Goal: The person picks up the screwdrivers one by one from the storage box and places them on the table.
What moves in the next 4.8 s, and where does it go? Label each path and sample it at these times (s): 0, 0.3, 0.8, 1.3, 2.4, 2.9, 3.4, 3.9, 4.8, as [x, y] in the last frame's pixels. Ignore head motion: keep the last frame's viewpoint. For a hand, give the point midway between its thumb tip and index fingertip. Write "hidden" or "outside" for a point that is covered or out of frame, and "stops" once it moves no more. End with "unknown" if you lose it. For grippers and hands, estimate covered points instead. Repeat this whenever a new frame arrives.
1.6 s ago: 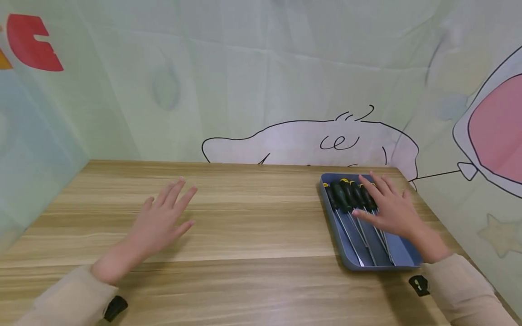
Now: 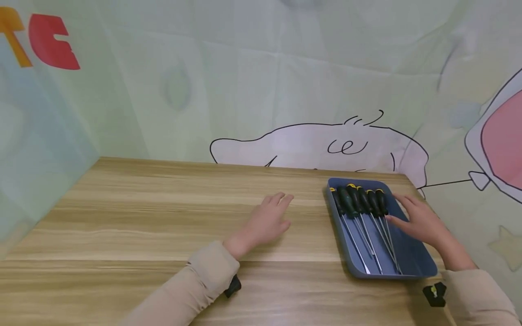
blue plastic storage tray: [379, 228] [379, 228] [379, 228] [379, 228] [378, 228] [367, 228] [348, 228] [331, 227] [307, 227]
left hand: [281, 207] [295, 210] [314, 218] [324, 220] [336, 235] [323, 236] [302, 233] [284, 232] [260, 234]
right hand: [377, 205] [382, 208] [387, 211] [387, 214] [391, 218] [380, 221] [364, 220] [347, 218] [325, 216]

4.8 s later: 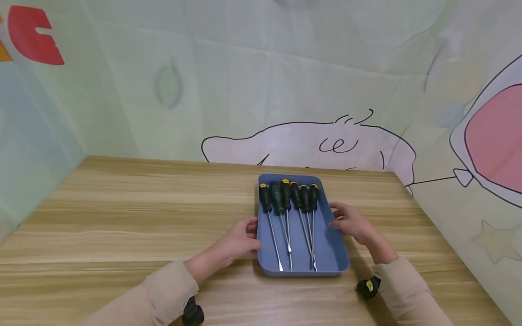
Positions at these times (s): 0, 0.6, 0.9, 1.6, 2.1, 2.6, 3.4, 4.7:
blue plastic storage tray: [299, 225] [285, 224] [279, 224] [268, 223] stops
left hand: [252, 232] [238, 232] [232, 232] [222, 231] stops
right hand: [316, 214] [305, 212] [300, 212] [290, 209] [290, 209] [289, 210] [290, 206] [289, 197]

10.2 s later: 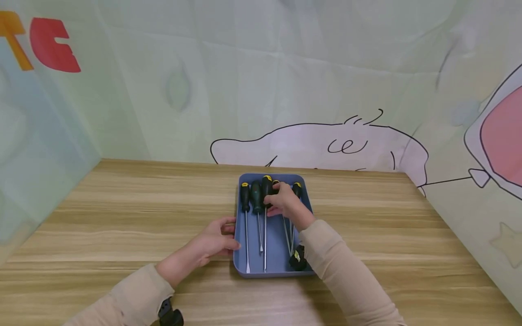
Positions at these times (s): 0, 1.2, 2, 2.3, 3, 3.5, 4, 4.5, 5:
long black screwdriver with yellow cap: [266, 208] [272, 199] [288, 196] [295, 197] [312, 197] [325, 200] [332, 205] [332, 213] [329, 216]
right hand: [259, 193] [264, 183] [281, 181] [287, 182] [305, 182] [317, 185] [324, 191] [323, 198] [319, 201]

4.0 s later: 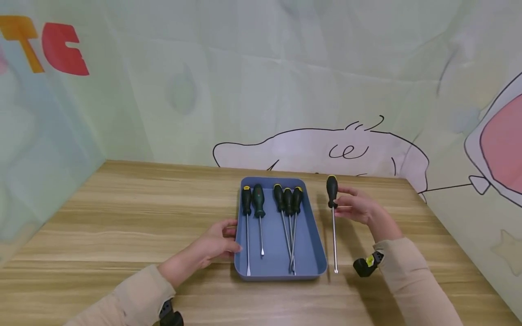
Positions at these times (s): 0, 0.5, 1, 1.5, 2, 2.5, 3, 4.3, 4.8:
long black screwdriver with yellow cap: [333, 209] [332, 217] [330, 220] stops
right hand: [325, 195] [324, 202] [320, 205] [318, 205] [319, 205] [321, 202] [319, 198] [306, 189] [296, 187]

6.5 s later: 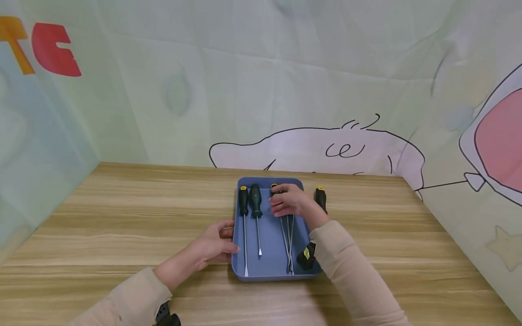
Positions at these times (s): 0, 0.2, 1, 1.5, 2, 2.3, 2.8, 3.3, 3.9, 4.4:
dark green flathead screwdriver: [257, 216] [257, 216] [257, 216] [255, 216] [255, 215] [255, 215] [257, 214] [257, 211] [259, 204] [265, 199]
right hand: [261, 194] [258, 196] [248, 201] [246, 201] [245, 201] [246, 200] [247, 200] [247, 198] [249, 190] [256, 184]

